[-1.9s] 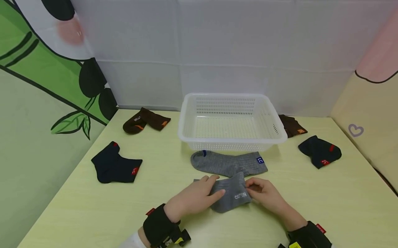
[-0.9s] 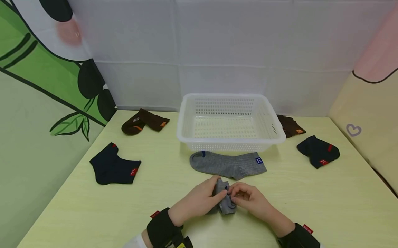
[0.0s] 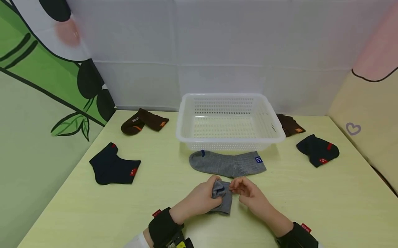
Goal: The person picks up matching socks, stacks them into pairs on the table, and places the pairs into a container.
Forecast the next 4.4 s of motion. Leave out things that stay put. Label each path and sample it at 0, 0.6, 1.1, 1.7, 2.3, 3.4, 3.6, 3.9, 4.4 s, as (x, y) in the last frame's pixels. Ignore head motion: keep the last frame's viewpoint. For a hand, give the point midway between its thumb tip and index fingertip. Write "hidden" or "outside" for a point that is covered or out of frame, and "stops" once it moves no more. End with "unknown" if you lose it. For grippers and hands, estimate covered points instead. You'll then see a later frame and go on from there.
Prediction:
gray sock with blue logo: (224, 198) (223, 197) (228, 197) (230, 195) (232, 189) stops
left hand: (216, 188) (211, 180) (211, 179) (197, 181) (194, 168) (191, 178) (191, 175) (189, 172) (187, 177)
right hand: (228, 192) (221, 199) (230, 193) (240, 179) (248, 173) (249, 180) (249, 180) (255, 177) (256, 182)

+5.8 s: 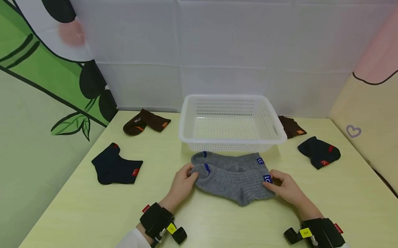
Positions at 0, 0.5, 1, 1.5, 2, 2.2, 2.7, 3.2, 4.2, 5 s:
gray sock with blue logo: (234, 184) (234, 175) (234, 170) (232, 165) (232, 162) (232, 162) (230, 164) stops
left hand: (191, 172) (192, 168) (192, 163) (190, 158) (191, 155) (191, 155) (189, 155) (189, 156) (189, 158) (191, 160)
right hand: (259, 183) (260, 172) (261, 165) (259, 160) (258, 157) (257, 158) (256, 160) stops

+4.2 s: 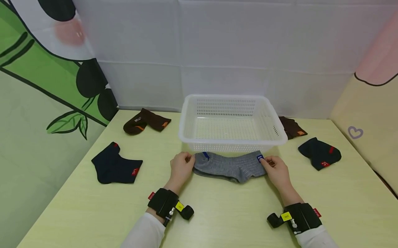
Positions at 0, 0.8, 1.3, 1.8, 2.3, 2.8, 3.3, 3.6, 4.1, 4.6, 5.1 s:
left hand: (189, 158) (191, 159) (192, 159) (188, 151) (187, 150) (183, 150) stops

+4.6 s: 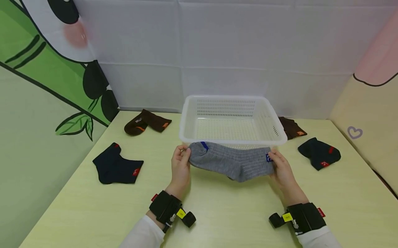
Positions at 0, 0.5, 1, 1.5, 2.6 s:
gray sock with blue logo: (231, 161) (231, 162) (233, 149) (233, 125) hidden
left hand: (184, 148) (184, 148) (182, 137) (190, 119) unknown
right hand: (262, 153) (263, 153) (267, 136) (261, 120) unknown

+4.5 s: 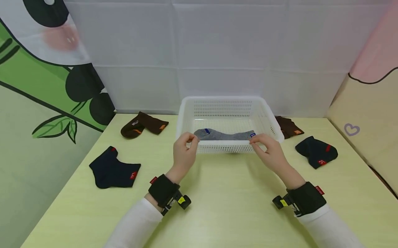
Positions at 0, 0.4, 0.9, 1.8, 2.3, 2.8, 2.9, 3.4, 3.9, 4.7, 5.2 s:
navy sock with red logo: (317, 151) (317, 151) (317, 151) (317, 151) (317, 151) (317, 151) (317, 150) (316, 153) (311, 165) (295, 184) (265, 187)
left hand: (192, 139) (189, 149) (182, 155) (182, 157) stops
right hand: (246, 143) (251, 150) (253, 153) (247, 159) (275, 143) (303, 142) (301, 144) (297, 151) (293, 163) (276, 187) (254, 195)

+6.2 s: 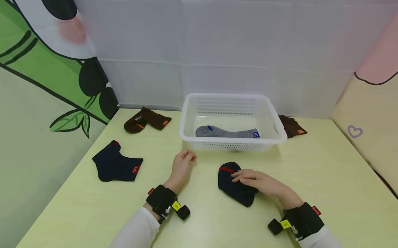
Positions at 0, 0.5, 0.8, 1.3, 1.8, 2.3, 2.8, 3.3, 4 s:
navy sock with red logo: (238, 184) (238, 183) (238, 183) (235, 182) (238, 177) (236, 170) (234, 168) (232, 169) (231, 168)
left hand: (190, 154) (198, 163) (209, 167) (214, 173) (213, 177) (210, 166) (201, 152) (196, 158) (195, 157)
right hand: (232, 178) (236, 173) (237, 176) (233, 176) (237, 166) (243, 159) (249, 157) (253, 159) (251, 161)

